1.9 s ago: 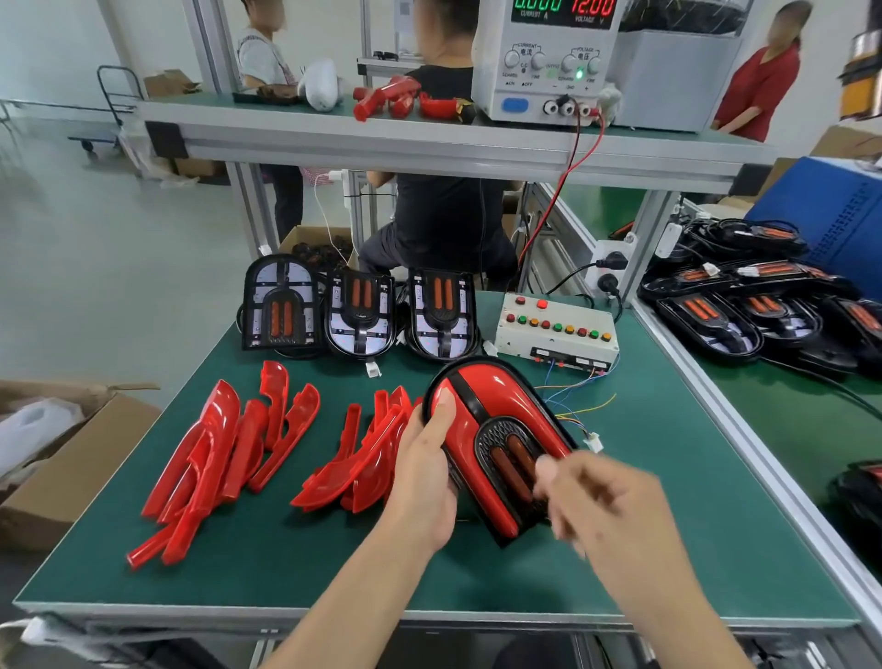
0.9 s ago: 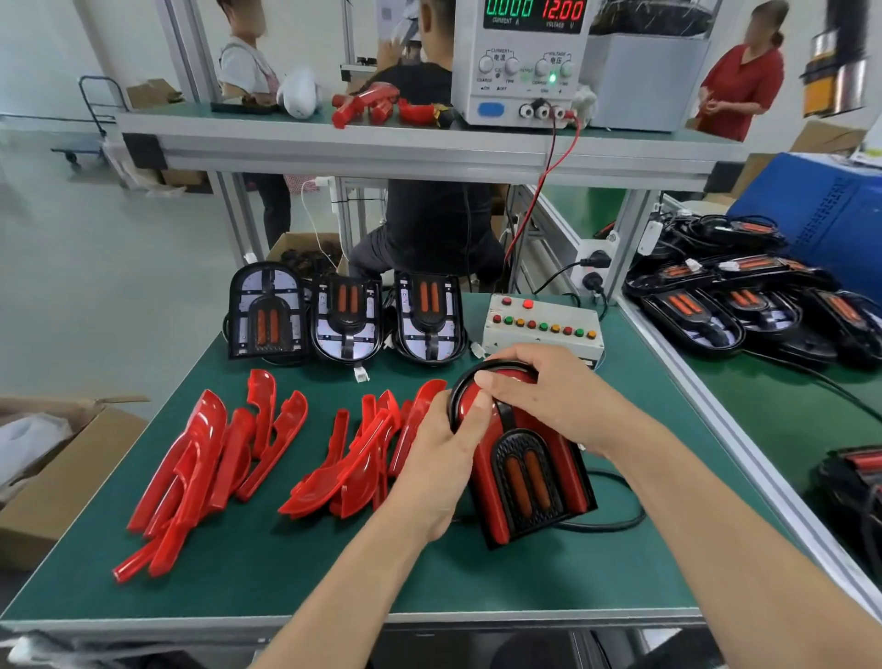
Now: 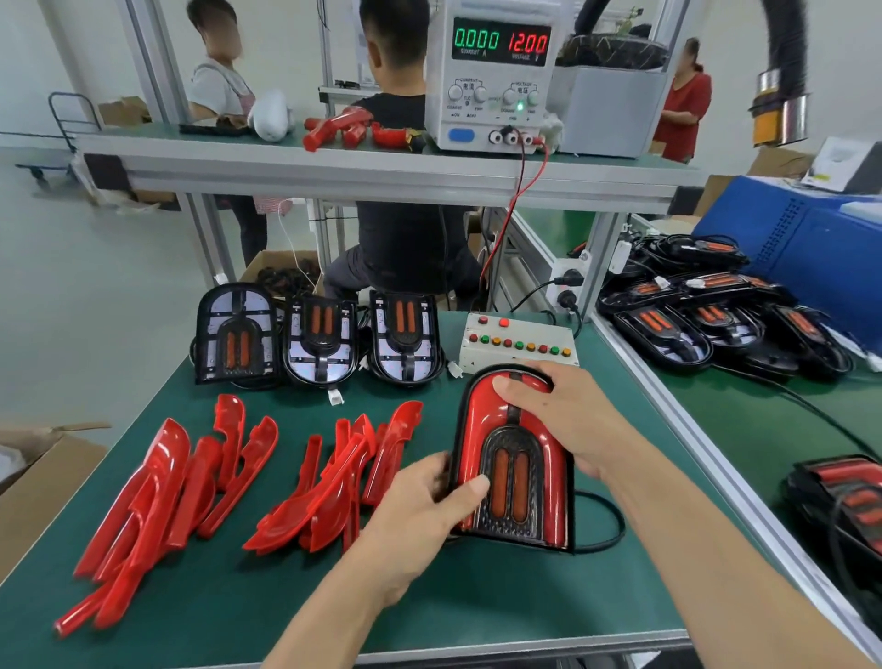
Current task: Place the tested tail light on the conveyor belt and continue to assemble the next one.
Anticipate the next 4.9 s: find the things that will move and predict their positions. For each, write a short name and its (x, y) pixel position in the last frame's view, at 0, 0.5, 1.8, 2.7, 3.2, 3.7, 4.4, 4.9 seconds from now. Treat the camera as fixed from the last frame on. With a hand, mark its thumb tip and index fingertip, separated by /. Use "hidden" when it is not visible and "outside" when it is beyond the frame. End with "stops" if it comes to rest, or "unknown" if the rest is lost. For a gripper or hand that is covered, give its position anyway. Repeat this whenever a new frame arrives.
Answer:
red and black tail light with cable: (513, 462) (564, 501) (576, 559) (582, 540) stops
colored test wires with white connector: (516, 429) (516, 429) (516, 429) (550, 421) (527, 395) (521, 387) (540, 380) (538, 379)
left hand: (483, 480)/(488, 459) (530, 511)/(531, 473) (489, 466)/(498, 462) (555, 451)/(553, 447) (549, 393)/(545, 405) (531, 392)/(536, 392) (532, 411)/(522, 405) (528, 405)/(517, 401)
right hand: (495, 381)/(495, 370) (573, 415)/(579, 408) (511, 483)/(505, 466) (522, 467)/(551, 493) (580, 396)/(579, 401) (565, 396)/(564, 408) (551, 406)/(559, 423) (544, 402)/(554, 421)

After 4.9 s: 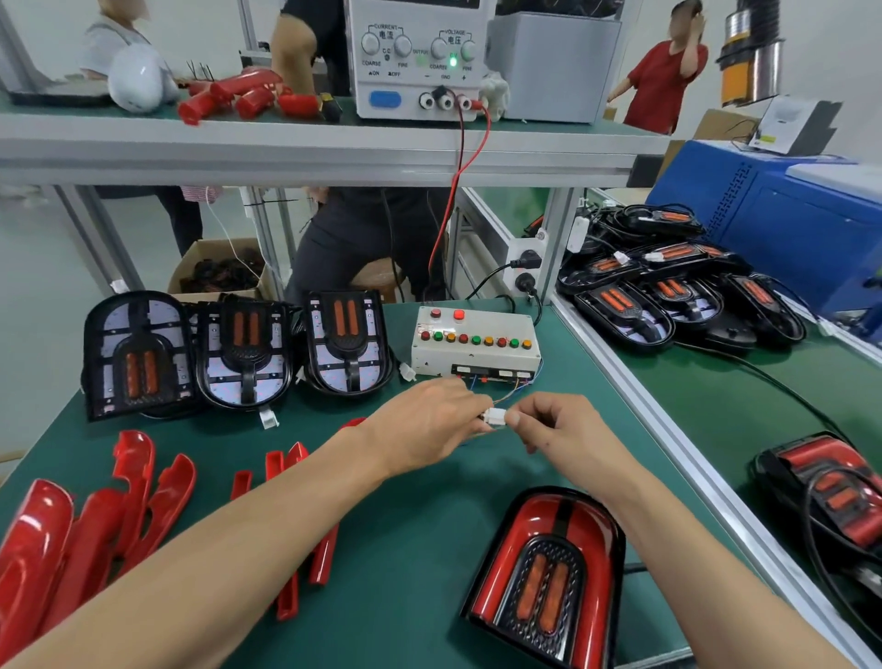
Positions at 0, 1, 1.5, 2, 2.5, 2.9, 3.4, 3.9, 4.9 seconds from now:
red and black tail light with cable: (547, 575) (548, 579) (543, 577) (544, 569) (543, 570) (551, 576) (557, 531) stops
colored test wires with white connector: (489, 407) (470, 440) (473, 432) stops
left hand: (486, 417)/(473, 412) (488, 479)/(445, 482) (483, 403)/(451, 431) (435, 360)/(439, 337) (431, 363)/(436, 335) (430, 369)/(437, 337) (425, 364)/(437, 337) (423, 367)/(438, 337) (432, 366)/(451, 330)
right hand: (503, 411)/(515, 435) (598, 537)/(599, 555) (593, 541)/(588, 536) (590, 544)/(585, 535) (587, 544)/(584, 531) (601, 536)/(592, 524) (620, 512)/(596, 492) stops

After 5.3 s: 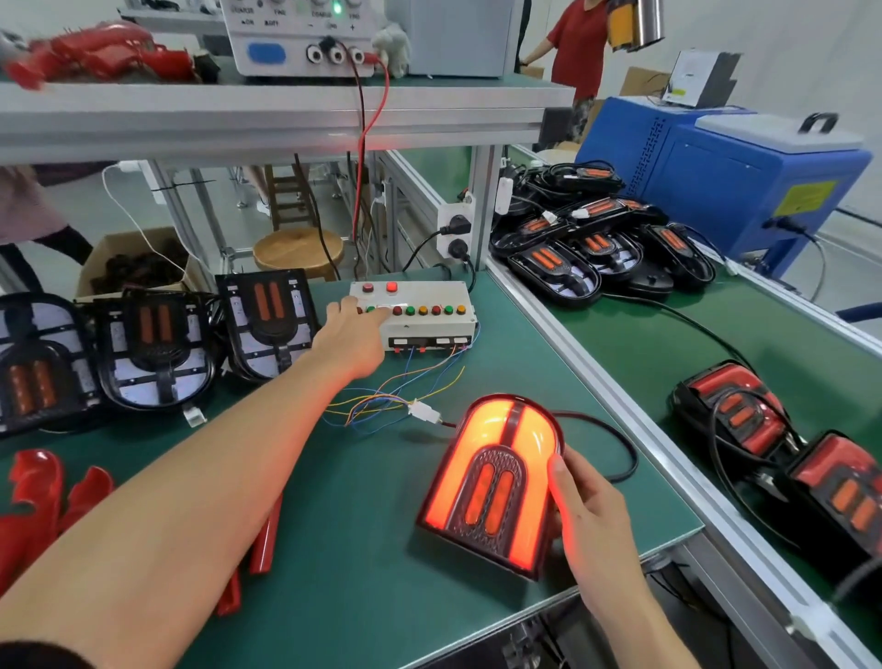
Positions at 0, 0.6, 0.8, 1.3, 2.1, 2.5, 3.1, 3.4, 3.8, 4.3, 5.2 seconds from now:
red and black tail light with cable: (492, 483) (494, 485) (494, 484) (494, 483) (493, 482) (493, 484) (489, 501) (489, 505) (488, 512) stops
colored test wires with white connector: (394, 400) (394, 400) (394, 400) (394, 400) (394, 400) (394, 400) (417, 401) (424, 392) (421, 387) (424, 409) (393, 426)
left hand: (362, 342)/(384, 303) (367, 344)/(382, 309) (403, 329)/(414, 311) (425, 336)/(450, 301) (426, 342)/(445, 304) (428, 345)/(448, 302) (421, 416)/(430, 398) (422, 402)/(429, 392) (426, 400)/(431, 384) (428, 414)/(425, 398) (428, 477)/(418, 486)
right hand: (549, 460)/(533, 440) (550, 457)/(532, 441) (549, 458)/(532, 441) (549, 464)/(532, 443) (554, 463)/(536, 442) (551, 462)/(533, 444) (541, 464)/(541, 453) (537, 443)/(539, 450) (418, 407)/(439, 403) (430, 426)/(453, 428) (499, 429)/(487, 394)

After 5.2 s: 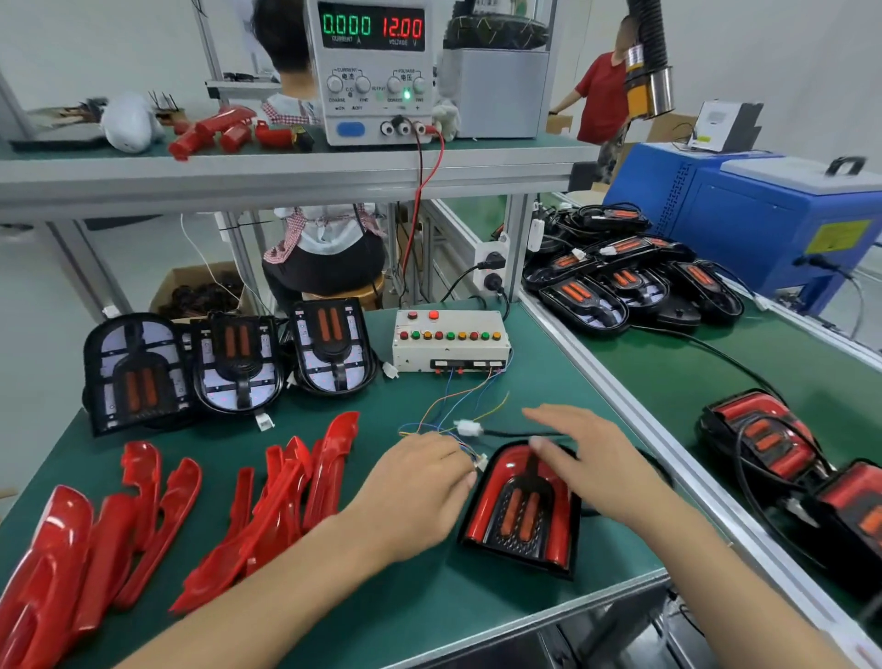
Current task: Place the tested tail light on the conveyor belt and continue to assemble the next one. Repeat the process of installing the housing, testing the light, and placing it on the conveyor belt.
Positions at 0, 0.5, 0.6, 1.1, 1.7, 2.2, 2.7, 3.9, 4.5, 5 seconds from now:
red and black tail light with cable: (522, 508) (525, 506) (526, 507) (558, 527) (601, 478) (547, 433) (590, 389) (765, 422) (737, 428) (737, 428)
left hand: (472, 474)/(462, 483) (471, 489)/(474, 520) (481, 492)/(484, 517) (519, 466)/(506, 497) (549, 406)/(548, 451) (512, 384)/(537, 407) (550, 370)/(580, 383) (746, 348)/(739, 376) (672, 341)/(680, 365) (398, 425)/(412, 437)
right hand: (534, 438)/(522, 407) (595, 450)/(588, 410) (593, 447)/(584, 413) (617, 423)/(605, 417) (605, 393)/(598, 388) (640, 372)/(604, 398) (630, 420)/(597, 411) (829, 421)/(839, 458) (829, 403)/(812, 432) (455, 455)/(456, 481)

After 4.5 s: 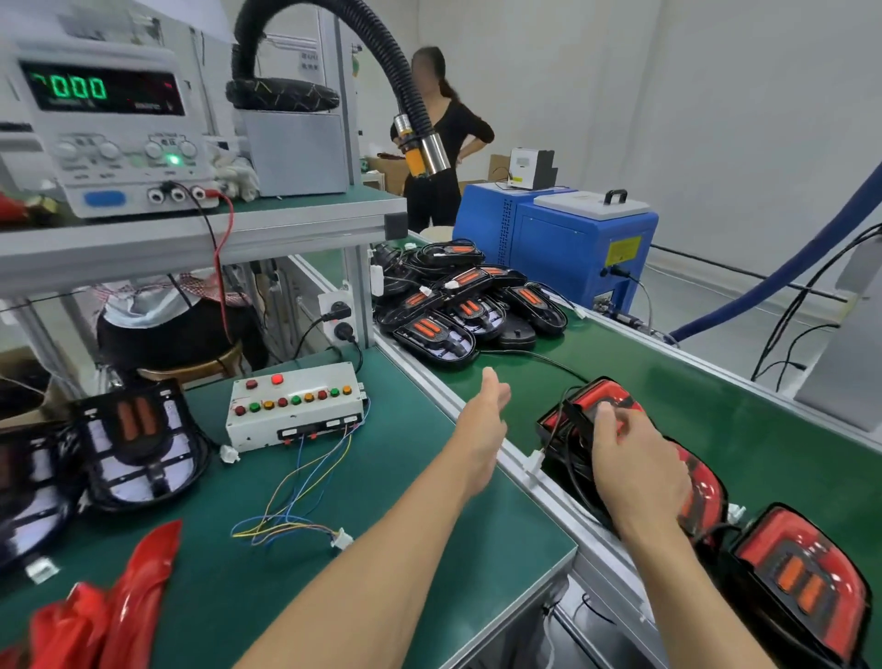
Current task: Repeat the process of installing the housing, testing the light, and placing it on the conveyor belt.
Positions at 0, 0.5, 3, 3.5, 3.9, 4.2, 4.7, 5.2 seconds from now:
black tail light base with white LED board: (138, 444) (138, 444) hidden (78, 339) (259, 504) (325, 568) (313, 609) (302, 603)
curved red lens cover: (141, 586) (141, 586) (141, 586) (141, 586) (141, 586) (141, 586) (141, 586) (112, 554)
colored test wires with white connector: (287, 513) (127, 608) (188, 558) stops
left hand: (489, 373)/(506, 390) (190, 546)/(210, 555) unknown
right hand: (610, 404)/(607, 430) (284, 551)/(289, 582) unknown

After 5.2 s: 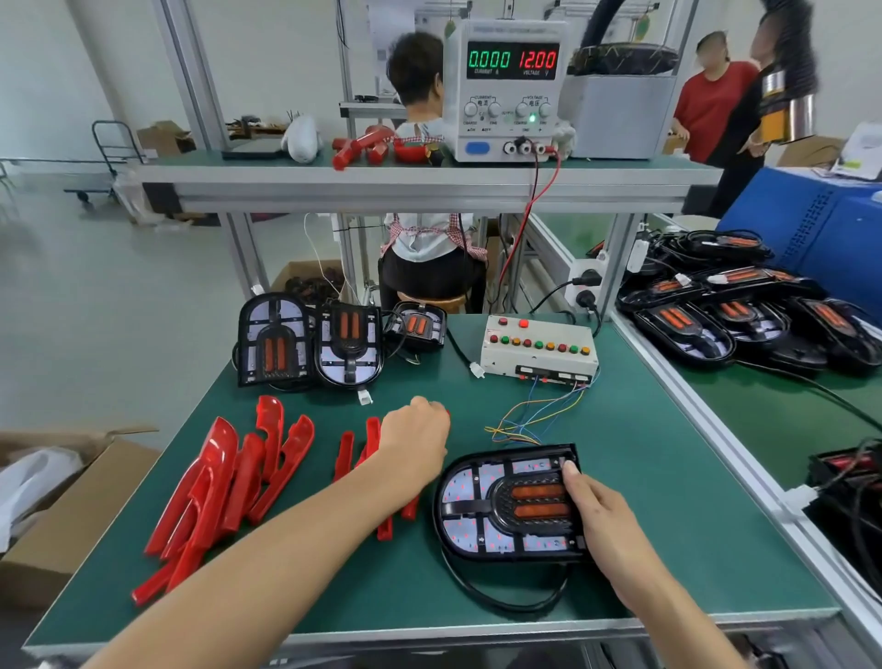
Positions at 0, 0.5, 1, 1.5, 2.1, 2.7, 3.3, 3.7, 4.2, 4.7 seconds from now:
black tail light base with white LED board: (513, 505) (513, 504) (527, 506) (531, 502) (543, 503) (551, 506) (527, 504) stops
curved red lens cover: (425, 394) (430, 364) (520, 407) (531, 437) (540, 477) (546, 462) (521, 460) stops
left hand: (436, 446)/(425, 414) (436, 381)/(423, 329) (511, 403)/(495, 372) (518, 446)/(510, 428) (491, 520)/(550, 496) (551, 475)/(524, 461) (506, 465)/(500, 453) (517, 458)/(501, 452) (516, 459)/(504, 454) (501, 469)/(500, 460)
right hand: (565, 460)/(528, 481) (565, 463)/(531, 482) (570, 452)/(528, 474) (580, 437)/(532, 474) (568, 443)/(538, 479) (572, 442)/(538, 480) (584, 446)/(537, 476) (584, 448)/(537, 475) (577, 447)/(532, 473) (560, 442)/(530, 475)

